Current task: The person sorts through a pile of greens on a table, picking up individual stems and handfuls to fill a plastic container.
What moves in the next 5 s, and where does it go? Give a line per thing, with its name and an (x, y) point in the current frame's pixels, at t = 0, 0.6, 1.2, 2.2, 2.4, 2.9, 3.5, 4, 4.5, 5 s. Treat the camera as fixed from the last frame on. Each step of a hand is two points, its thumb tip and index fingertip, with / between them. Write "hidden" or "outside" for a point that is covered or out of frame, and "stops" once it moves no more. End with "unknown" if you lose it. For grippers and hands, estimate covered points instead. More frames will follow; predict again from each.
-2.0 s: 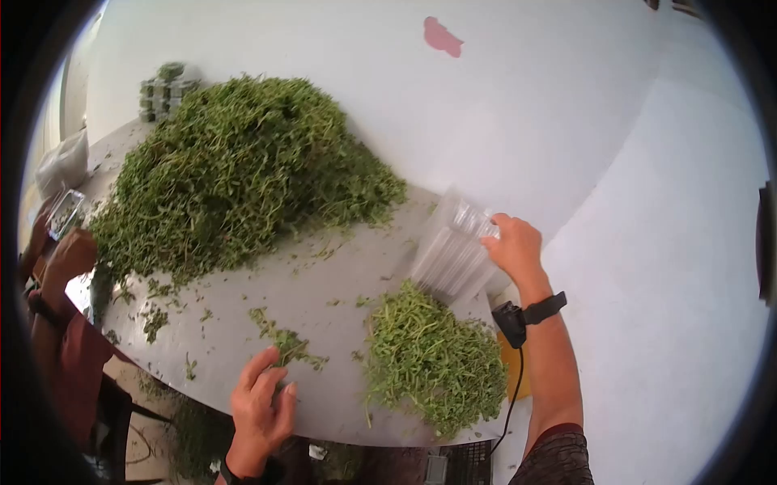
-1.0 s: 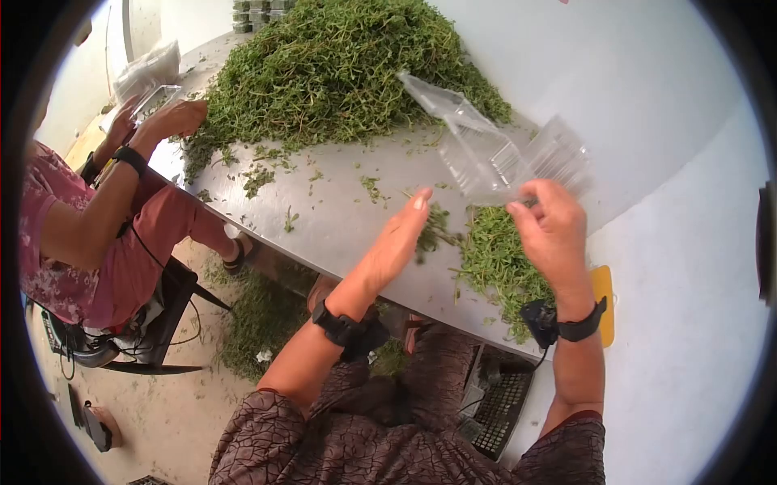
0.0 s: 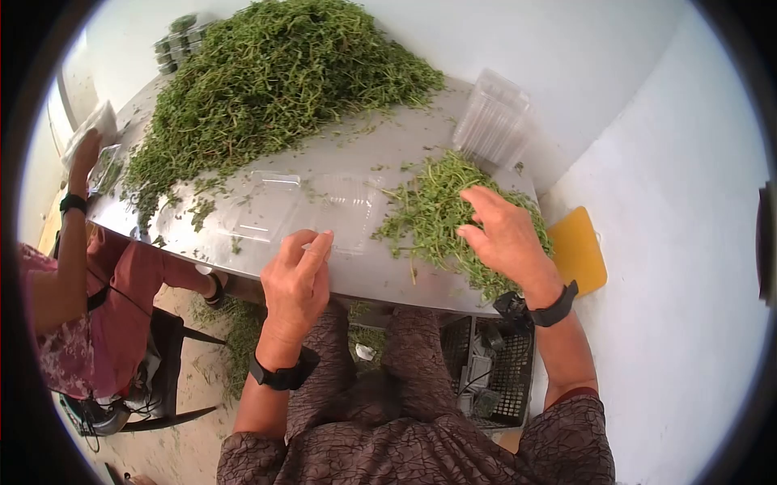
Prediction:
clear plastic clamshell container: (318, 211) (324, 195) (329, 199) (328, 201) (322, 198) (319, 198) (317, 200) (317, 198) (330, 198) (332, 202)
few thin green sprigs: hidden hidden hidden (503, 181) (472, 159) (355, 214) stops
left hand: (314, 254)/(329, 235) (323, 246)/(341, 226) (322, 250)/(337, 230) (329, 264)/(340, 240) (330, 264)/(342, 242) (330, 264)/(344, 242) (325, 263)/(341, 239) (328, 265)/(339, 241) stops
right hand: (461, 233)/(465, 196) (495, 292)/(509, 267) (508, 211)/(513, 193) (497, 177)/(496, 179) (471, 159)/(471, 158) (427, 185)/(433, 179) (384, 243)/(385, 249) (387, 207)/(375, 187) (459, 191)/(470, 173) (497, 170)/(494, 165)

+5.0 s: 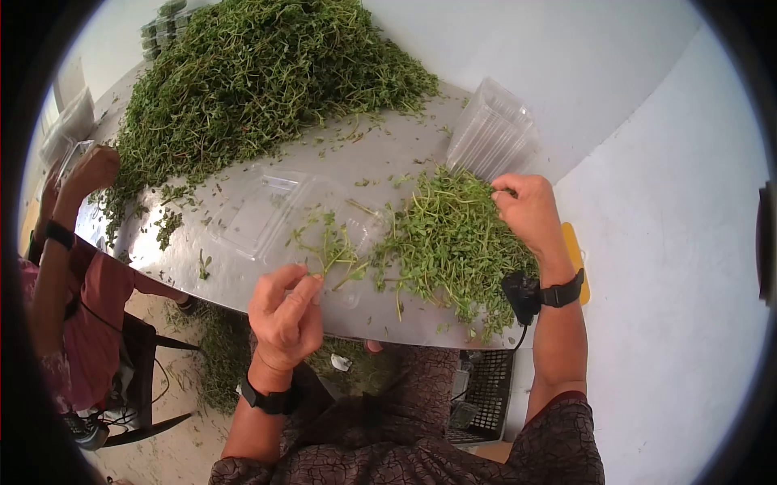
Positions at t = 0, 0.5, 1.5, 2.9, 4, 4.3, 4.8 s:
clear plastic clamshell container: (311, 227) (315, 218) (311, 221) (321, 246) stops
handful of green stems: (483, 196) (485, 173) (347, 253) (340, 270) stops
left hand: (302, 301)/(316, 278) (303, 295)/(313, 284) (304, 303)/(315, 286) (320, 335)/(324, 311) (339, 355)/(327, 299) (331, 347)/(326, 311) (304, 325)/(318, 313)
right hand: (497, 196)/(493, 189) (518, 167)/(508, 153) (397, 280)/(398, 253) (391, 299)/(386, 301) (379, 337)/(354, 319) (386, 320)/(358, 304) (490, 250)/(491, 224)

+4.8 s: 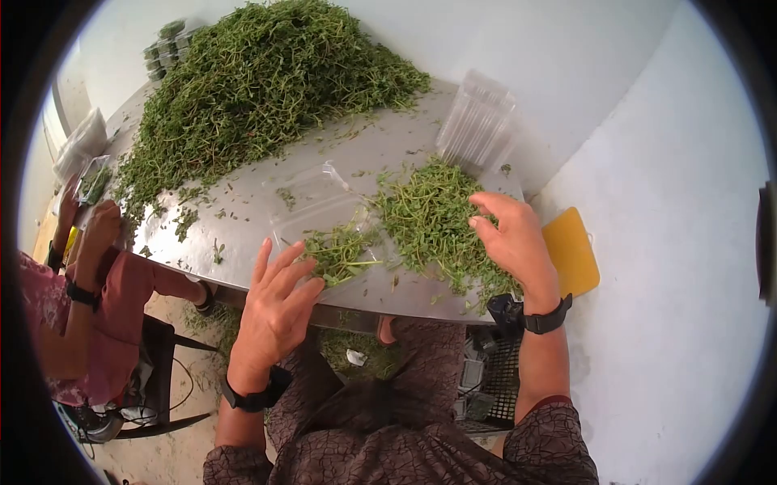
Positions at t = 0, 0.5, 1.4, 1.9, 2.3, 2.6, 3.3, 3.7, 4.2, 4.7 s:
handful of green stems: hidden (458, 199) (484, 175) (375, 189) (339, 245) (339, 245) (347, 259) stops
left hand: (306, 298)/(317, 285) (308, 293)/(318, 278) (309, 294)/(314, 279) (306, 298)/(316, 280) (311, 297)/(316, 281) (312, 308)/(310, 278) (337, 295)/(326, 273) (320, 292)/(320, 268) (333, 299)/(335, 273) (333, 292)/(333, 277)
right hand: (474, 221)/(473, 198) (463, 212)/(461, 197) (515, 163)/(511, 155) (414, 176)/(408, 161) (399, 231)/(402, 219) (386, 259)/(385, 244) (381, 283)/(384, 277) (404, 263)/(411, 240) (394, 261)/(389, 241) (368, 274)/(365, 271)

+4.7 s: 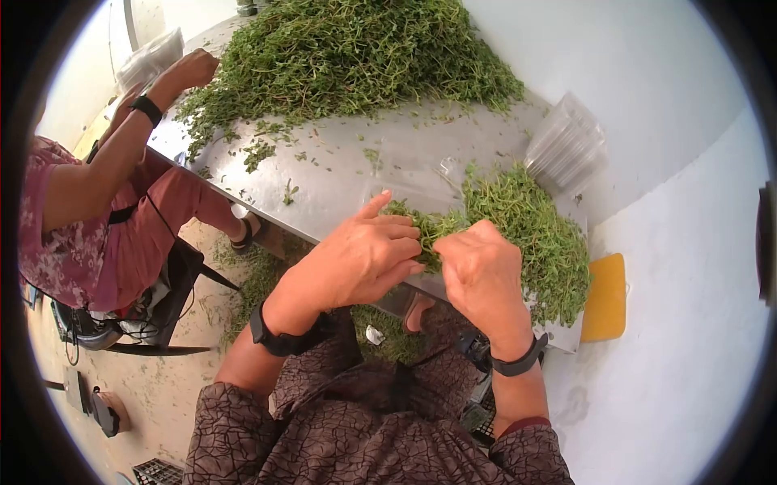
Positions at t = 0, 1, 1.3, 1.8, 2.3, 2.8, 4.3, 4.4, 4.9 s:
handful of green stems: (435, 233) (421, 237) (428, 241) (430, 231) (427, 234) (420, 232) (416, 238) stops
left hand: (409, 266)/(411, 252) (393, 287)/(382, 267) (396, 301)/(404, 259) (431, 309)/(434, 265) (418, 302)/(426, 256) (437, 306)/(435, 264) (405, 295)/(401, 261) (407, 295)/(404, 257) (402, 291)/(401, 261)
right hand: (447, 258)/(446, 255) (423, 295)/(433, 273) (474, 279)/(486, 249) (445, 276)/(454, 252) (473, 261)/(476, 236) (449, 245)/(453, 222) (440, 246)/(448, 240) (437, 246)/(448, 242) (448, 242)/(456, 221)

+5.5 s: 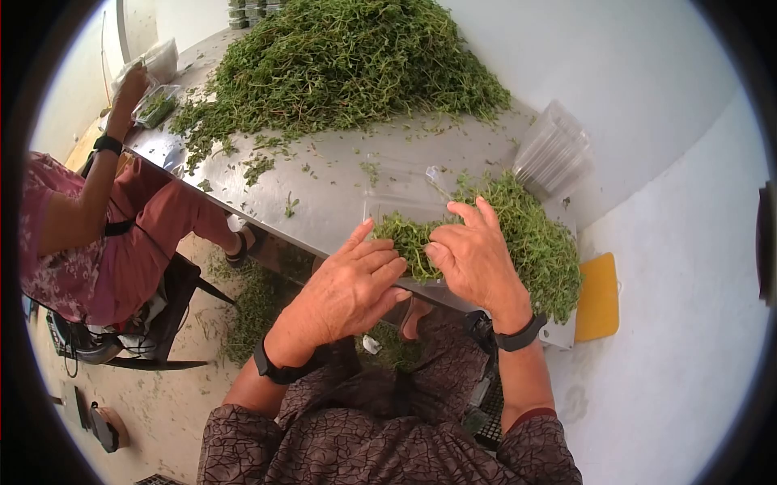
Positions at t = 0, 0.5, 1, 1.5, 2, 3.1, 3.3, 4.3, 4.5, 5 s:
bunch of leafy sprigs with curved stems: hidden hidden hidden hidden (495, 211) (530, 194) (521, 201) (417, 257) (413, 256) (417, 267)
left hand: (399, 295)/(403, 264) (391, 300)/(394, 262) (395, 298)/(400, 261) (367, 290)/(383, 260) (358, 270)/(374, 254) (408, 251)/(427, 223) (445, 253)/(450, 219) (417, 277)/(430, 265) (406, 273)/(420, 263) (411, 285)/(421, 278)
right hand: (430, 248)/(436, 240) (441, 283)/(442, 261) (439, 286)/(443, 270) (502, 235)/(505, 218) (484, 221)/(501, 207) (541, 197)/(535, 198) (530, 209)/(523, 206) (420, 327)/(435, 299) (433, 338)/(447, 318) (442, 322)/(464, 295)

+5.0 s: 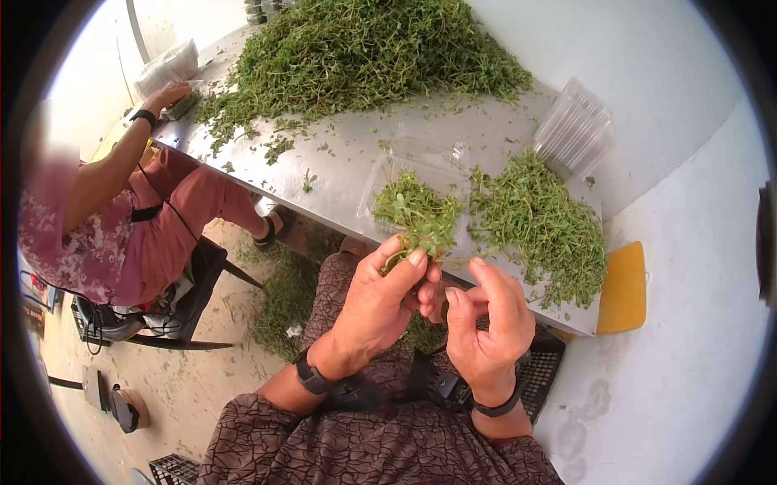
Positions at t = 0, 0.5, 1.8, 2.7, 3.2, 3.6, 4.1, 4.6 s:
bunch of leafy sprigs with curved stems: (425, 233) (427, 248) (416, 284) (392, 246) (385, 249) (397, 279) (418, 317) (413, 321)
left hand: (418, 251)/(430, 245) (425, 264)/(427, 274) (408, 293)/(420, 294) (381, 256)/(394, 259) (376, 256)/(391, 256) (411, 298)/(418, 295) (422, 332)/(411, 323) (409, 328)/(415, 313)
right hand: (450, 290)/(471, 261) (448, 297)/(457, 272) (450, 291)/(449, 286) (441, 237)/(440, 237) (453, 191)/(452, 175) (431, 286)/(406, 251) (443, 323)/(427, 293) (437, 316)/(427, 300)

